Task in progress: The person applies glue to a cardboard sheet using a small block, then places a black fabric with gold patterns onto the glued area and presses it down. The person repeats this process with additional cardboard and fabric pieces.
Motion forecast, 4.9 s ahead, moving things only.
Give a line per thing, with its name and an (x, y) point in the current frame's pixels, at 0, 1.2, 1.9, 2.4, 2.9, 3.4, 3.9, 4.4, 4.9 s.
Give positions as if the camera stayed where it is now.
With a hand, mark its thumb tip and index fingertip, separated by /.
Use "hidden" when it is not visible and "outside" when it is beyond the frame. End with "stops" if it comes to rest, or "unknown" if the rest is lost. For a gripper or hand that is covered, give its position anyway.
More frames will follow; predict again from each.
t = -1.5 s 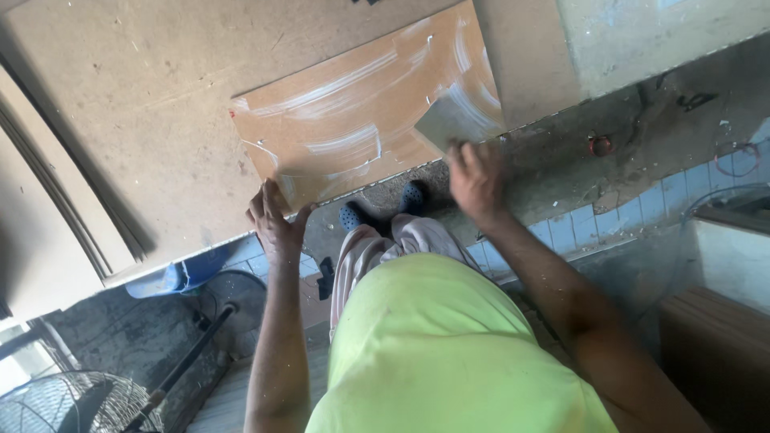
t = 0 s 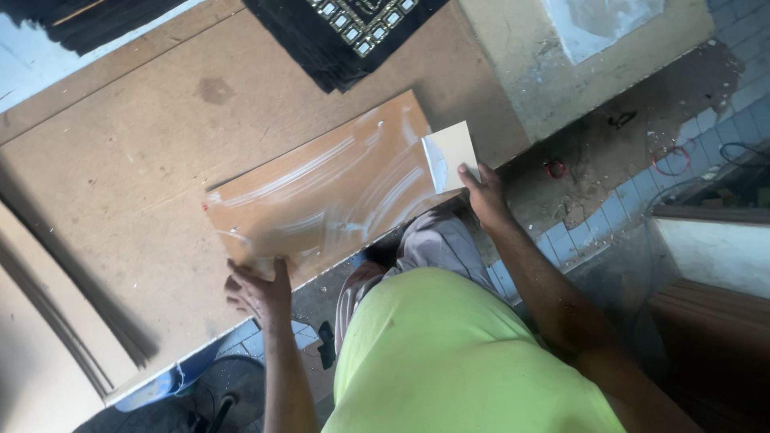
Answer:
small glue spreader card: (450, 156) (544, 68) stops
brown cardboard sheet: (322, 186) (317, 219) stops
black fabric with gold pattern: (355, 18) outside outside outside (365, 119) (328, 153) (299, 133) (272, 165) (292, 174)
left hand: (282, 265)/(223, 265) (344, 89)/(339, 83) (365, 46)/(353, 40) (407, 84)/(410, 78) (268, 229)/(276, 215) (233, 248)/(227, 240) (151, 196)/(131, 187) (181, 273)/(163, 272) (208, 272)/(206, 272)
right hand: (463, 169)/(460, 163) (611, 142)/(617, 139) (605, 136)/(608, 131) (506, 106)/(519, 72) (390, 153)/(380, 149) (458, 158)/(461, 146) (444, 85)/(454, 64) (426, 157)/(435, 136) (433, 170)/(438, 169)

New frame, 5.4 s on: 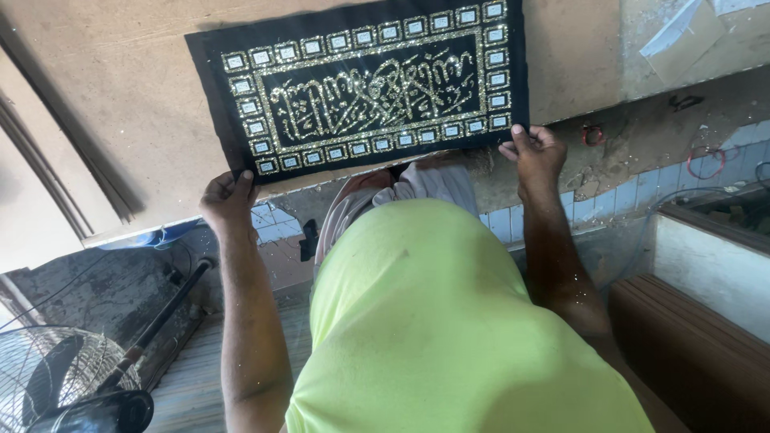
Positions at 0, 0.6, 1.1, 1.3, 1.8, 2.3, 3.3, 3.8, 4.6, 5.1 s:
black fabric with gold pattern: (367, 93) (382, 95) (379, 89) (380, 90) (381, 90) (367, 100) (368, 107) (371, 101) (386, 106) (386, 103)
left hand: (246, 173)/(242, 173) (255, 184)/(247, 182) (247, 169)/(251, 173) (243, 165)/(249, 171) (244, 167)/(253, 172) (236, 181)/(237, 172) (278, 187)/(253, 175) (263, 159)/(209, 148) (307, 104)/(253, 67) (309, 102)/(249, 59)
right hand: (517, 128)/(518, 129) (523, 125)/(522, 127) (541, 108)/(529, 112) (542, 108)/(530, 111) (550, 104)/(533, 108) (527, 111)/(518, 118) (492, 155)/(511, 108) (491, 138)/(554, 83) (453, 68)/(490, 11) (454, 64)/(492, 6)

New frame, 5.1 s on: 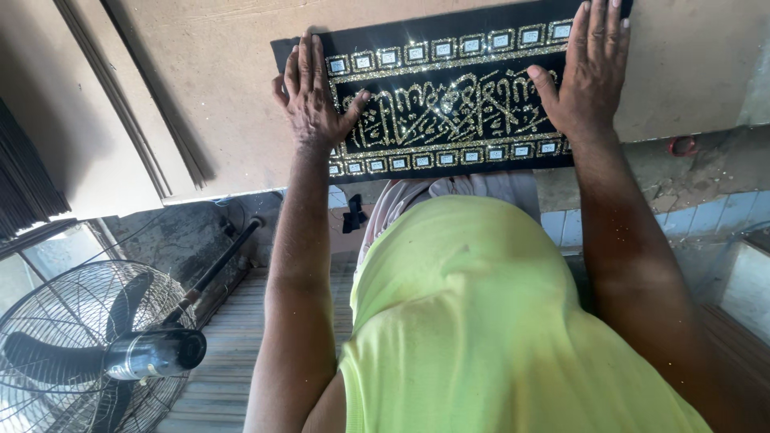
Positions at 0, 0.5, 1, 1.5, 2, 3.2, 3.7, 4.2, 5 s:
left hand: (367, 92)/(313, 43) (368, 94)/(315, 39) (364, 108)/(313, 56) (342, 182)/(330, 159) (343, 183)/(333, 159) (386, 111)/(332, 60) (390, 109)/(336, 57) (392, 108)/(338, 57) (387, 109)/(330, 58)
right hand: (531, 68)/(587, 6) (529, 72)/(589, 9) (536, 73)/(595, 14) (545, 76)/(584, 30) (547, 79)/(590, 21) (543, 71)/(609, 11) (403, 132)/(418, 58) (540, 72)/(603, 4) (551, 129)/(614, 77)

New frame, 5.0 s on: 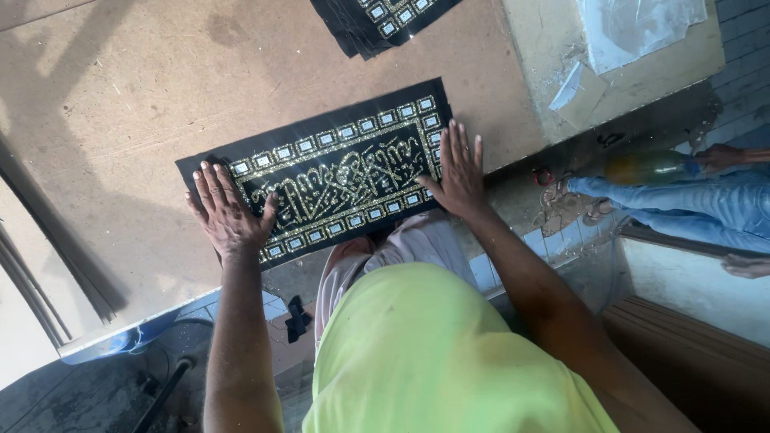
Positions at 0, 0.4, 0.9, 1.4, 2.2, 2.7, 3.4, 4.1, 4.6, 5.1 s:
small glue spreader card: (579, 93) (579, 93) (579, 93) (579, 93) (579, 93) (579, 93) (579, 93) (575, 89) (586, 86) (560, 99)
black fabric with gold pattern: (331, 180) (327, 196) (301, 205) (290, 216) outside outside outside hidden hidden hidden
stack of black gold-patterned fabrics: (385, 18) (385, 18) (385, 18) (385, 18) (385, 18) (385, 18) (385, 18) (385, 18) outside outside
brown cardboard sheet: (19, 331) (19, 331) (19, 331) (19, 331) (19, 331) outside (218, 108) (415, 128) (442, 80) (442, 80)
left hand: (276, 194)/(214, 165) (256, 229)/(200, 233) (290, 267)/(300, 258) (295, 251)/(305, 255) (68, 221)/outside (57, 234)/(33, 244) (246, 217)/(235, 197) (357, 201)/(346, 181) (423, 19)/outside (410, 51)/outside
right hand: (419, 177)/(449, 129) (473, 256)/(500, 219) (508, 296)/(514, 310) (479, 251)/(479, 239) outside outside (482, 106)/(491, 93) (533, 122)/(580, 84) (534, 115)/(577, 86) (531, 110)/(521, 100)

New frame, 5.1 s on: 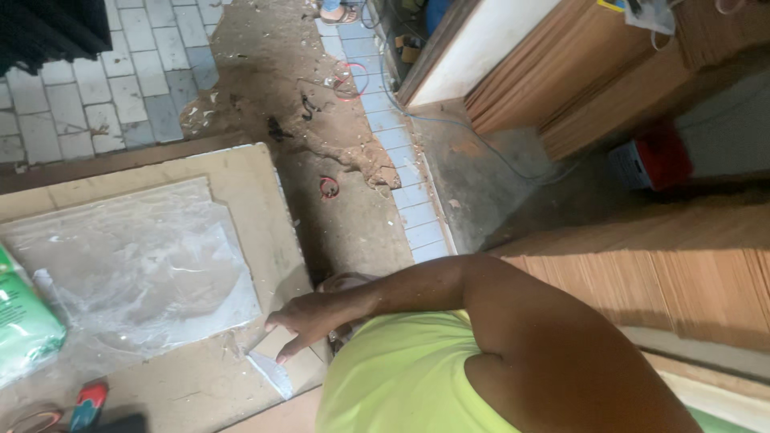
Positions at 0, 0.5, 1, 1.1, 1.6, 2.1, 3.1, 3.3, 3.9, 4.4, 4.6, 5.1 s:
small glue spreader card: (286, 361) (305, 373) (305, 373) (305, 373) (305, 373) (305, 373) (305, 373) (305, 373) (305, 373) (305, 373) (305, 373) (340, 375)
teal and red utility knife: (87, 409) (87, 409) (158, 411) (170, 411) (249, 270) (297, 237) (320, 207) (319, 207) (274, 279) (166, 400) outside outside
green and white glue pouch: (22, 319) (22, 319) (22, 319) (22, 319) (9, 302) (78, 256) outside (101, 237) (169, 270) stops
left hand: (192, 398)/(132, 417) outside (97, 330)/(85, 343) (112, 305)/(126, 316) (101, 271)/(120, 272) (111, 285)/(140, 289) outside (200, 228)/(197, 230) (203, 320)/(207, 322) outside outside outside
right hand: (289, 362)/(275, 327) (207, 247)/(196, 229) (185, 362)/(169, 364) (243, 355)/(233, 347) (305, 233)/(310, 231) (339, 225)/(344, 225) (350, 205)/(357, 208) (352, 204)/(359, 207) (309, 271)/(312, 266) (200, 392)/(184, 364) (252, 391)/(226, 364) (358, 377)/(346, 338)

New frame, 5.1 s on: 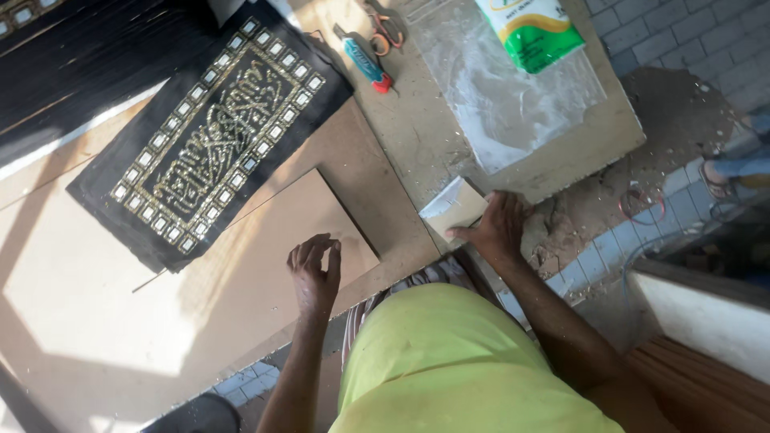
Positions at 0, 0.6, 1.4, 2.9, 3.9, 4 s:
small glue spreader card: (455, 209) (572, 132) (499, 40) (500, 102) (344, 306) (315, 316)
brown cardboard sheet: (247, 277) (244, 259) (251, 243) (240, 286) (327, 285) (325, 288)
left hand: (335, 244)/(331, 243) (321, 248)/(318, 247) (378, 236)/(375, 238) (292, 300)/(293, 302) (260, 333)/(218, 310) (259, 336)/(218, 312)
right hand: (450, 231)/(486, 197) (593, 135)/(589, 128) (524, 46)/(516, 39) (520, 117)/(512, 100) (354, 325)/(351, 314) (339, 335)/(326, 325)

